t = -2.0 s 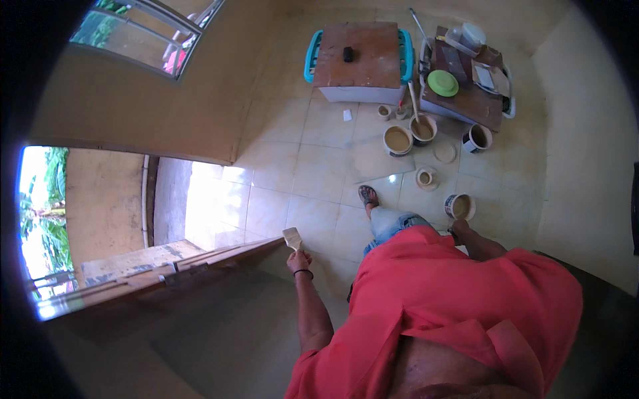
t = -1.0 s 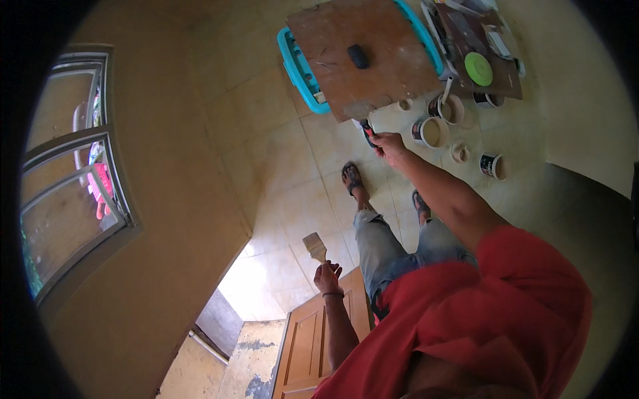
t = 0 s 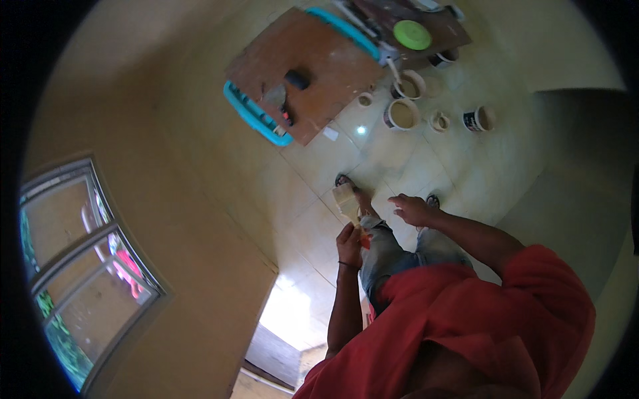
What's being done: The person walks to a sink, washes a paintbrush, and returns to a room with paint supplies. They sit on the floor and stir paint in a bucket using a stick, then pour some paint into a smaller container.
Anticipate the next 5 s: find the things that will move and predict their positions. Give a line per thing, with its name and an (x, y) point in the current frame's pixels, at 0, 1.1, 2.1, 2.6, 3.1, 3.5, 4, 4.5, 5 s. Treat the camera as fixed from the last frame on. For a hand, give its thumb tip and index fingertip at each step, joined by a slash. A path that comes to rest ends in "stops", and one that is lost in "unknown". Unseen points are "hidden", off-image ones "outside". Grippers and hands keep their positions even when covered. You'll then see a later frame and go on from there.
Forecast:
wooden paintbrush with orange handle tip: (350, 210) (579, 271) (598, 241) (600, 227) (604, 217) (611, 205) (614, 196) (617, 173) (623, 159)
left hand: (359, 227)/(361, 221) (505, 202)/(502, 200) (596, 247)/(596, 240) (599, 235)/(597, 227) (605, 223)/(601, 217) (613, 210)/(608, 201) (615, 202)/(613, 187) (617, 177)/(617, 165) (623, 160)/(623, 152)
right hand: (396, 214)/(391, 202) (580, 275)/(582, 273) (583, 262)/(586, 246) (586, 239)/(587, 238) (587, 231)/(589, 230) (610, 215)/(613, 214) (617, 207)/(618, 204) (624, 182)/(622, 180) (633, 166)/(630, 164)

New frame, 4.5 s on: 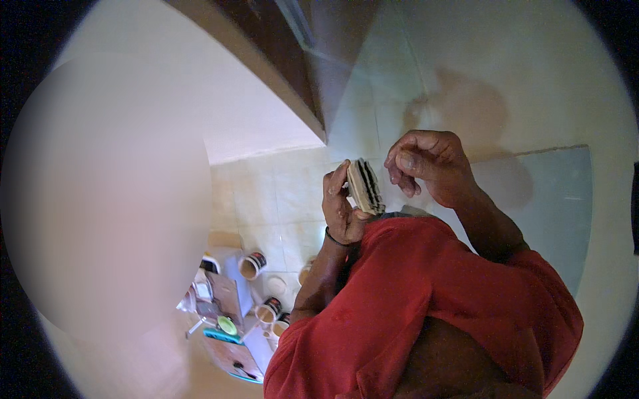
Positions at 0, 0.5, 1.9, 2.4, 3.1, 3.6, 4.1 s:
wooden paintbrush with orange handle tip: (363, 188) (346, 66) outside outside outside outside outside
left hand: (368, 206)/(344, 164) (349, 69)/(331, 44) outside outside outside (240, 8)/(250, 5) (163, 20)/(177, 15)
right hand: (398, 156)/(391, 163) (349, 20)/(354, 28) outside outside outside outside/(241, 3) (149, 14)/(158, 13)

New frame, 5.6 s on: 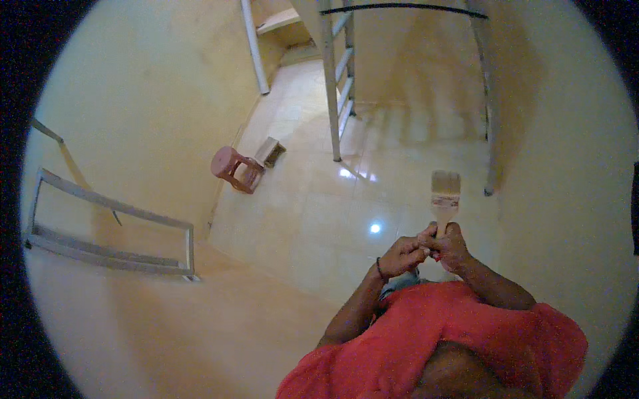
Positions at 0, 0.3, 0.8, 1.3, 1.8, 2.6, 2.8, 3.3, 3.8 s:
wooden paintbrush with orange handle tip: (444, 204) (338, 142) (266, 90) (251, 85) (264, 61) (278, 34) (278, 19) (289, 5) (289, 3)
left hand: (425, 249)/(422, 257) (348, 178)/(349, 182) (257, 130)/(263, 138) (233, 120)/(239, 125) (243, 83)/(246, 86) (260, 58)/(264, 62) (267, 44)/(271, 47) (275, 27)/(279, 31) (281, 22)/(281, 24)
right hand: (421, 239)/(425, 243) (338, 176)/(347, 178) (269, 108)/(275, 114) (252, 98)/(258, 103) (267, 70)/(270, 72) (281, 40)/(282, 41) (281, 24)/(282, 25) (291, 11)/(291, 12) (291, 8)/(291, 9)

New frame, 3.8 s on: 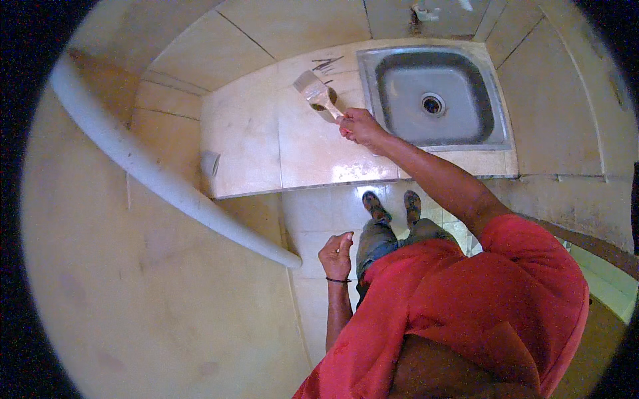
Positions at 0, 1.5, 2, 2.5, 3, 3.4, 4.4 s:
wooden paintbrush with orange handle tip: (319, 97) (326, 68) stops
left hand: (350, 235)/(350, 234) (416, 92)/(418, 94) (433, 55)/(433, 49) (435, 55)/(435, 45) (439, 68)/(435, 46) (435, 74)/(431, 48) (427, 48)/(425, 50)
right hand: (336, 121)/(340, 127) (438, 29)/(438, 30) (422, 22)/(417, 10) (430, 43)/(430, 41) (433, 51)/(426, 52) (429, 51)/(422, 53) (421, 67)/(423, 43)

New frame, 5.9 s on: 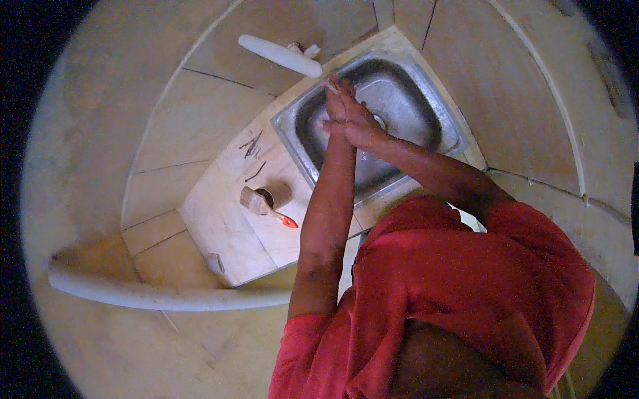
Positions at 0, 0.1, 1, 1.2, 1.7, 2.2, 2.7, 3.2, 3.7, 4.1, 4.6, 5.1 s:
left hand: (363, 88)/(357, 83) (367, 100)/(355, 85) (363, 85)/(361, 85) (362, 88)/(359, 88) (368, 93)/(369, 92) (363, 98)/(360, 94) (354, 81)/(346, 81) (364, 101)/(356, 98) (357, 101)/(351, 101) (308, 84)/(318, 80) (313, 91)/(331, 75) (366, 120)/(397, 118)
right hand: (334, 92)/(340, 82) (336, 100)/(341, 83) (310, 181)/(300, 171) (324, 83)/(320, 91) (324, 123)/(321, 123) (306, 160)/(301, 152) (320, 161)/(307, 142) (309, 100)/(311, 95) (317, 110)/(319, 101) (309, 107)/(313, 97) (332, 84)/(319, 80) (318, 67)/(306, 68)

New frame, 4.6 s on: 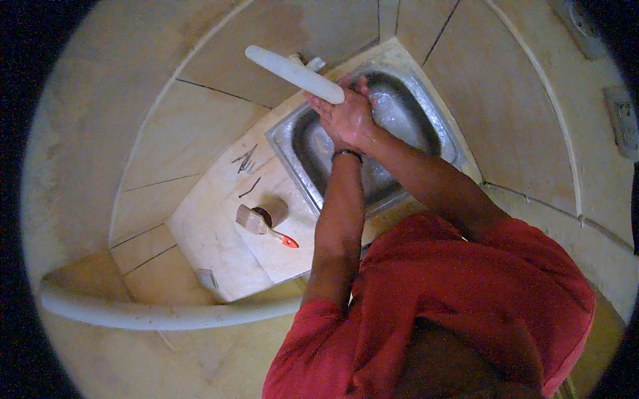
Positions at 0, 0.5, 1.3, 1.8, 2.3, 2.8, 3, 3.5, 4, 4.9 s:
left hand: (317, 101)/(336, 85) (381, 136)/(410, 135) (312, 96)/(336, 89) (301, 82)/(312, 70) (351, 97)/(343, 93) (352, 125)/(348, 113) (360, 126)/(359, 110) (356, 122)/(353, 99) (361, 125)/(361, 102) (348, 123)/(360, 122)
right hand: (337, 94)/(322, 90) (320, 75)/(307, 76) (320, 176)/(313, 155) (347, 99)/(320, 109) (317, 230)/(307, 220) (327, 146)/(319, 142) (330, 114)/(323, 109) (317, 134)/(312, 112) (315, 122)/(321, 106) (318, 93)/(317, 93)

